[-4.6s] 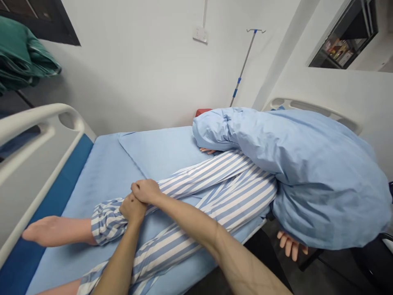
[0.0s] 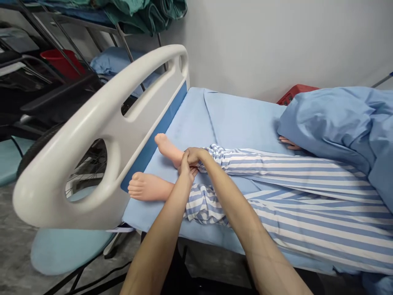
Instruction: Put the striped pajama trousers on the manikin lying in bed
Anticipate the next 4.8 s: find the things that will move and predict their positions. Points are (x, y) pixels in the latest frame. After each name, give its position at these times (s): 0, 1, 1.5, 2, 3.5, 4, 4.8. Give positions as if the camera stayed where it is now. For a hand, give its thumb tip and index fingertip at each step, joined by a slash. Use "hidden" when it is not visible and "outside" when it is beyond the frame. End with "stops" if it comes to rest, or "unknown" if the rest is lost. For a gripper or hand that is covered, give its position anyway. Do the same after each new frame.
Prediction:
manikin leg with bare foot: (171, 151) (172, 151) (171, 151) (178, 159) (178, 159) (178, 159) (171, 156)
manikin leg with bare foot: (147, 188) (147, 188) (147, 188) (151, 194) (154, 189) (155, 184) (159, 188)

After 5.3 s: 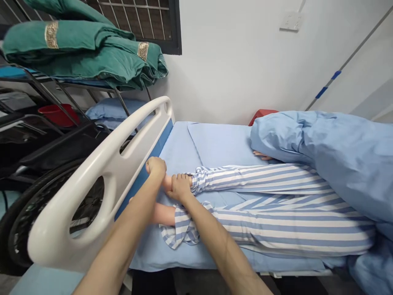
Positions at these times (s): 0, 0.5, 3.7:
manikin leg with bare foot: (157, 214) (157, 214) (149, 210)
left hand: (161, 166)/(158, 169) (152, 172)/(152, 170) (140, 194)/(136, 197)
right hand: (169, 192)/(175, 180) (169, 195)/(174, 181) (156, 225)/(161, 200)

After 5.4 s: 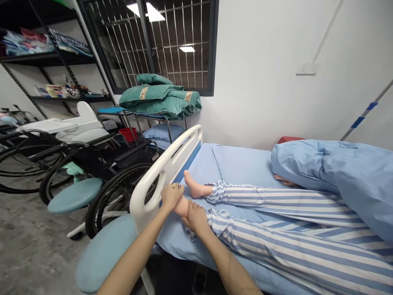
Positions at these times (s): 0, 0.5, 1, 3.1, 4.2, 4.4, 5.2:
left hand: (180, 186)/(178, 189) (174, 190)/(175, 196) (189, 188)/(189, 191) unknown
right hand: (184, 219)/(189, 200) (182, 210)/(186, 202) (193, 197)/(196, 189) (184, 212)/(187, 194) unknown

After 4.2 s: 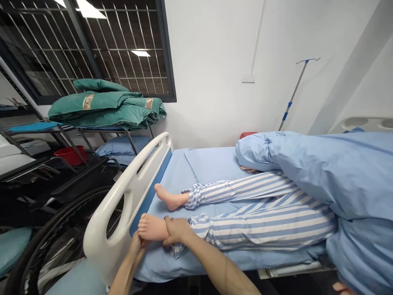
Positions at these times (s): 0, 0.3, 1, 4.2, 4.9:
blue and white striped pajama trousers: (258, 211) (258, 211) (258, 211) (244, 205) (251, 201)

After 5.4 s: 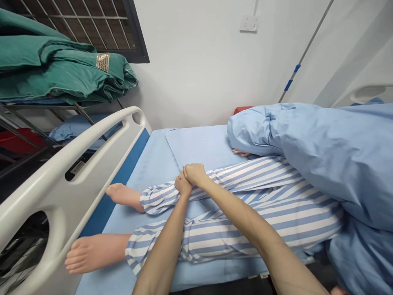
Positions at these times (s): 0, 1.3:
left hand: (187, 173)/(187, 173) (195, 167)/(200, 175)
right hand: (185, 168)/(187, 171) (201, 153)/(203, 164)

